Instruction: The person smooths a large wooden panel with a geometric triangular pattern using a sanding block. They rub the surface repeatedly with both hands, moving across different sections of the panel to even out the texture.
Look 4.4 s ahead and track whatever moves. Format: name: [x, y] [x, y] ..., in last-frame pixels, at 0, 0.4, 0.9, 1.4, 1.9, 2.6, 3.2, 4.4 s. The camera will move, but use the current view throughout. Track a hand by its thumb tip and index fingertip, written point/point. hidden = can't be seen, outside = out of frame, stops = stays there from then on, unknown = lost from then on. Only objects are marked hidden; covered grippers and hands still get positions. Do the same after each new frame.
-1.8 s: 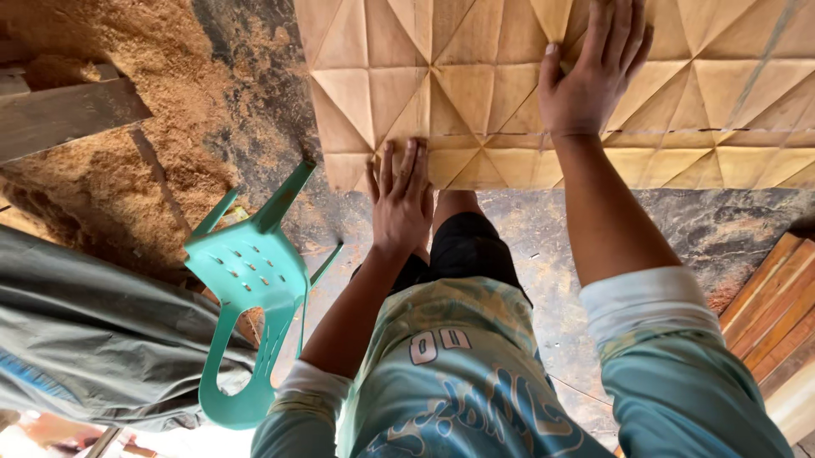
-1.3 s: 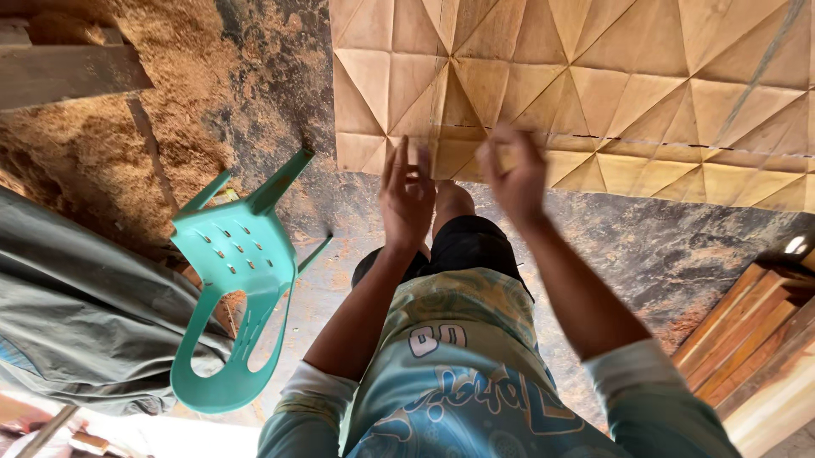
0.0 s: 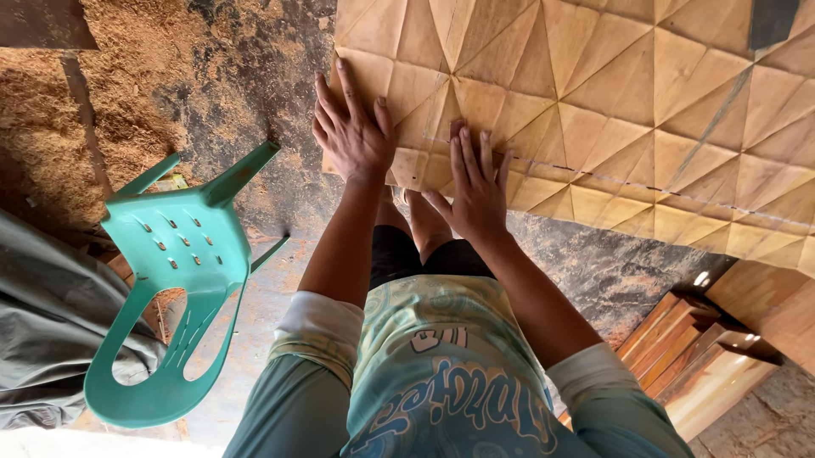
small reddish-brown sanding block: [458, 131] [471, 128] [491, 90] [500, 115] [519, 109] [532, 99] [530, 96] [540, 112]
left hand: [376, 96]/[337, 62] [380, 93]/[341, 57] [381, 93]/[339, 56] [387, 96]/[345, 60] [452, 108]/[457, 56] [485, 91]/[479, 38] [480, 120]/[475, 60] [473, 114]/[482, 64]
right hand: [421, 181]/[456, 127] [427, 168]/[470, 117] [438, 155]/[488, 113] [445, 154]/[501, 115] [455, 144]/[517, 111] [473, 132]/[530, 101] [469, 140]/[526, 105] [481, 152]/[535, 121]

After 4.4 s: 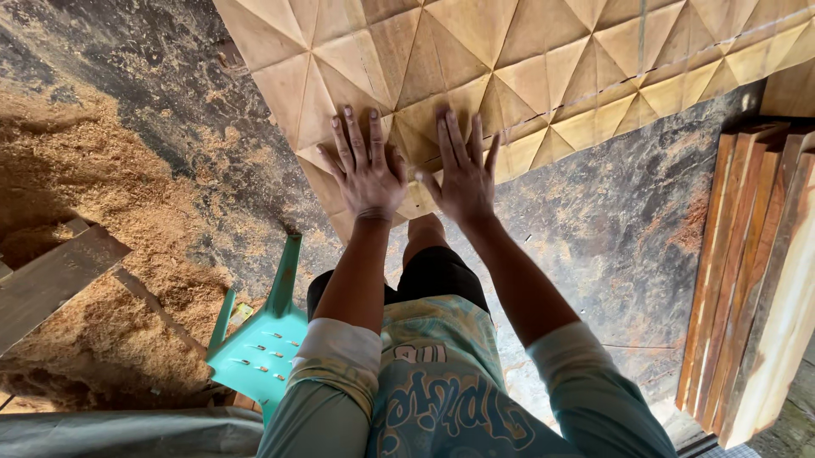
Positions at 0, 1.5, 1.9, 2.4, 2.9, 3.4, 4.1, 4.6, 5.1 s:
small reddish-brown sanding block: [443, 114] [438, 88] [440, 82] [435, 135] [429, 99] [425, 117] [418, 108] [439, 128] [418, 111]
right hand: [416, 175]/[445, 124] [409, 157]/[442, 107] [411, 151]/[442, 100] [411, 175]/[434, 119] [416, 166]/[436, 117] [421, 179]/[428, 121] [434, 178]/[428, 121] [438, 179]/[431, 124] [430, 179]/[428, 120]

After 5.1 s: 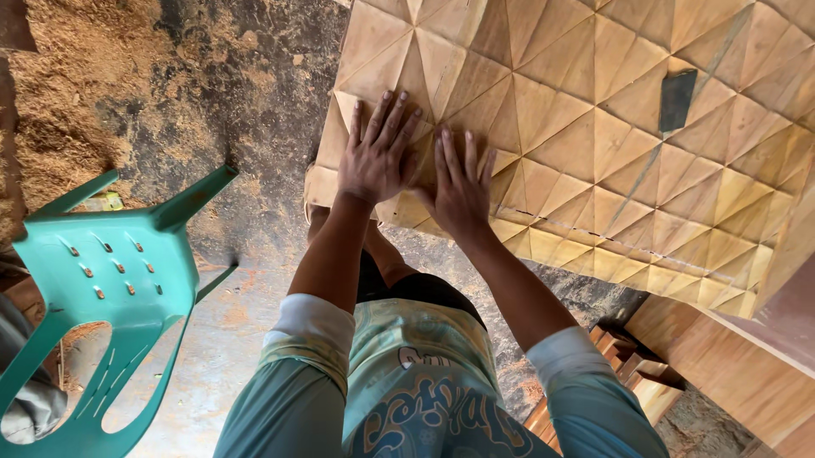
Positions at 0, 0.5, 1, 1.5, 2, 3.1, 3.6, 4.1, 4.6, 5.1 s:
small reddish-brown sanding block: [442, 135] [445, 134] [453, 160] [451, 129] [463, 142] [457, 133] [457, 134] [449, 123] [453, 127] [457, 132]
left hand: [417, 151]/[418, 107] [417, 148]/[418, 103] [416, 145]/[419, 101] [418, 142]/[419, 98] [424, 135]/[423, 87] [428, 138]/[426, 91] [425, 136]/[422, 89] [422, 140]/[420, 93] [422, 140]/[421, 93] [419, 136]/[416, 88]
right hand: [415, 196]/[446, 147] [415, 195]/[446, 146] [421, 200]/[450, 153] [419, 190]/[455, 146] [427, 183]/[464, 136] [429, 186]/[459, 135] [429, 189]/[457, 137] [427, 185]/[455, 132] [418, 182]/[455, 134] [421, 174]/[462, 129]

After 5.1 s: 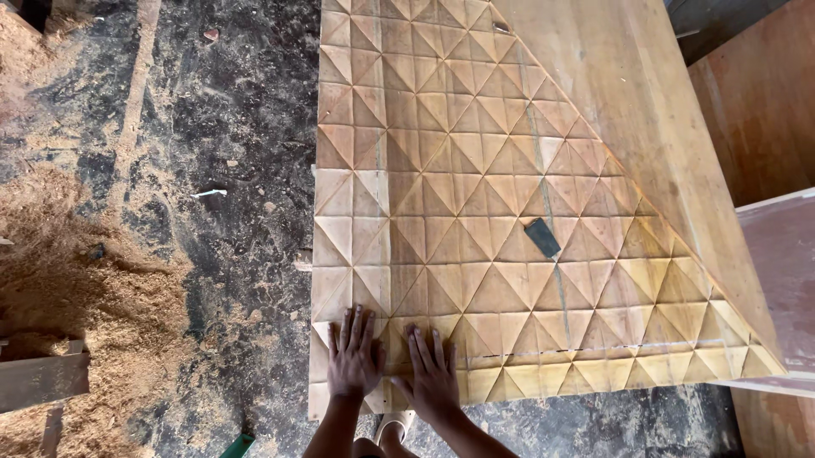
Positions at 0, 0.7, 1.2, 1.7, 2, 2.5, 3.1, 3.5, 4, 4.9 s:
small reddish-brown sanding block: [410, 331] [414, 337] [418, 315] [423, 317] [438, 299] [447, 314] [425, 305] [424, 305] [432, 306] [451, 311]
left hand: [380, 342]/[369, 309] [374, 349]/[367, 317] [380, 341]/[372, 308] [385, 332]/[373, 302] [392, 328]/[382, 295] [400, 325]/[388, 288] [385, 324]/[371, 290] [385, 327]/[374, 292] [380, 318]/[391, 281] [420, 266]/[439, 239]
right hand: [391, 372]/[412, 327] [387, 382]/[413, 337] [393, 365]/[421, 327] [388, 361]/[424, 323] [397, 339]/[439, 308] [402, 340]/[445, 315] [387, 333]/[423, 309] [389, 340]/[423, 313] [387, 319]/[427, 308] [406, 279]/[433, 311]

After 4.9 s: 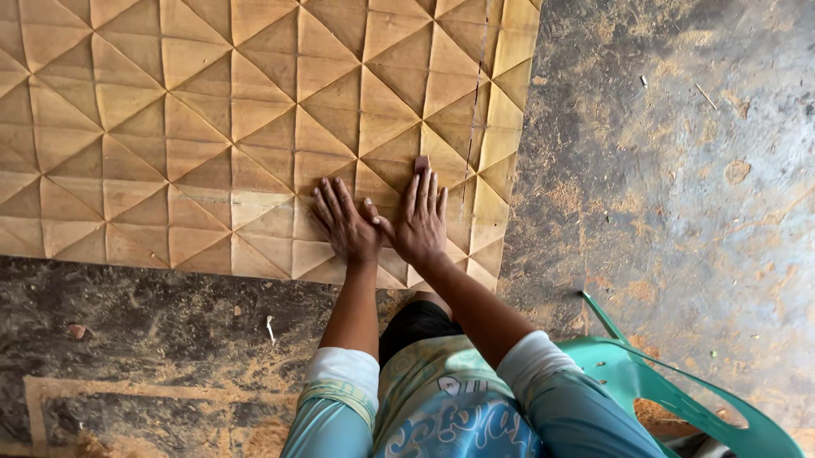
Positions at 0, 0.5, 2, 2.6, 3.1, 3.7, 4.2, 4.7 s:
small reddish-brown sanding block: [422, 165] [399, 180] [368, 183] [373, 187] [368, 183] [374, 184] [379, 179] [355, 177]
left hand: [367, 202]/[336, 178] [358, 201]/[327, 177] [361, 213]/[324, 195] stops
right hand: [375, 227]/[420, 185] [375, 235]/[399, 185] [390, 241]/[369, 190] [391, 240]/[369, 190] [389, 237]/[366, 190] [407, 230]/[377, 190] [403, 230]/[375, 186] [394, 231]/[364, 190]

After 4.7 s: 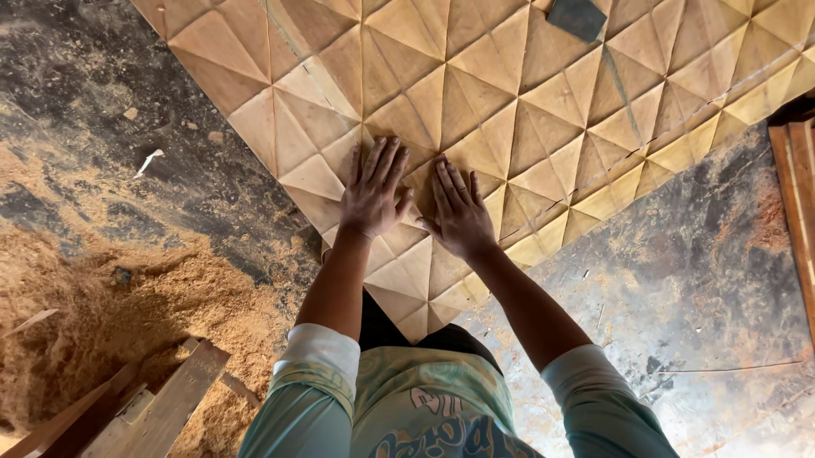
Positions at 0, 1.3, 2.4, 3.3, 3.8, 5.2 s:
small reddish-brown sanding block: [441, 163] [439, 190] [439, 172] [432, 163] stops
right hand: [422, 231]/[439, 180] [409, 240]/[440, 197] [436, 182]/[444, 195] [427, 170]/[441, 183] [431, 167]/[437, 183] [434, 163]/[441, 181]

